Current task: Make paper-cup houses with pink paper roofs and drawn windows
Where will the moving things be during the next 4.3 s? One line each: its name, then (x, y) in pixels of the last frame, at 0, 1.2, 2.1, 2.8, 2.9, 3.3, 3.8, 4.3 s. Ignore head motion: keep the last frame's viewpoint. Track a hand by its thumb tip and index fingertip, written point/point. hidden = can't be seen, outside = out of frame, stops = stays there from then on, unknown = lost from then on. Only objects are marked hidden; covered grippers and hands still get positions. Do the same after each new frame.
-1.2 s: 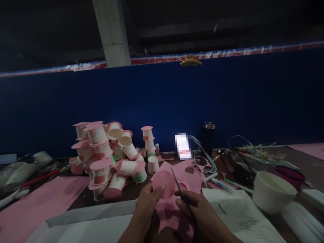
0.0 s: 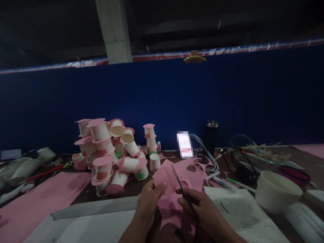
left hand: (167, 180)/(167, 182) (162, 177)/(161, 175) (164, 178)/(164, 176) (167, 182)/(167, 179) unknown
right hand: (178, 199)/(175, 192) (177, 196)/(176, 195) (179, 201)/(175, 193) (180, 202)/(180, 205) (180, 202)/(182, 206) (180, 202)/(182, 205) (180, 202)/(181, 203) (180, 201)/(178, 197)

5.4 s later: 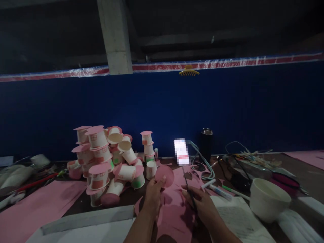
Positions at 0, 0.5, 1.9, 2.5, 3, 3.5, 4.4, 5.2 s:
right hand: (183, 191)/(181, 187) (178, 197)/(176, 191) (179, 197)/(177, 191) (180, 195)/(178, 191) (180, 195)/(178, 191) (179, 197)/(177, 193) (180, 199)/(178, 191) (180, 196)/(177, 191)

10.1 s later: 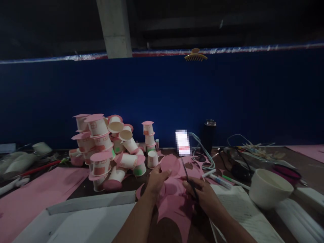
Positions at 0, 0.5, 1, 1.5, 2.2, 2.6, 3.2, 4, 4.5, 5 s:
right hand: (183, 182)/(181, 178) (183, 182)/(180, 178) (183, 183)/(180, 178) (183, 183)/(180, 179) (182, 183)/(180, 179) (182, 183)/(180, 180) (183, 183)/(180, 178) (187, 181)/(186, 175) (190, 183)/(188, 175) (187, 179)/(185, 175)

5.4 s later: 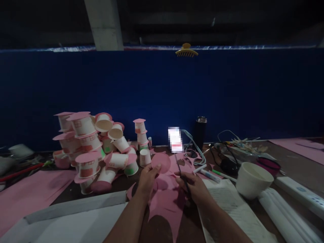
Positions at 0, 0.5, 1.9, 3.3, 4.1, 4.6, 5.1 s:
pink paper circle: (160, 163) (163, 164) (164, 166) (158, 162) (158, 164) (171, 173) (188, 185)
dark scissors: (180, 172) (179, 175) (179, 175) (183, 172) (182, 173) (185, 170) (185, 165)
right hand: (176, 179)/(174, 174) (175, 183)/(173, 177) (175, 181)/(173, 176) (178, 176)/(177, 174) (177, 178)/(177, 176) (181, 172)/(180, 168) (184, 171)/(183, 167)

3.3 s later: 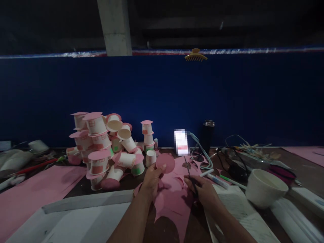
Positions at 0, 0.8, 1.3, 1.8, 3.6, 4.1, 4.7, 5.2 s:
pink paper circle: (165, 163) (165, 165) (178, 175) (195, 188) (169, 170) (168, 169) stops
dark scissors: (190, 175) (188, 176) (192, 173) (191, 168) (185, 177) stops
right hand: (185, 179)/(183, 177) (184, 180)/(183, 178) (187, 175)/(186, 171) (190, 174)/(190, 170) (182, 186)/(180, 181) stops

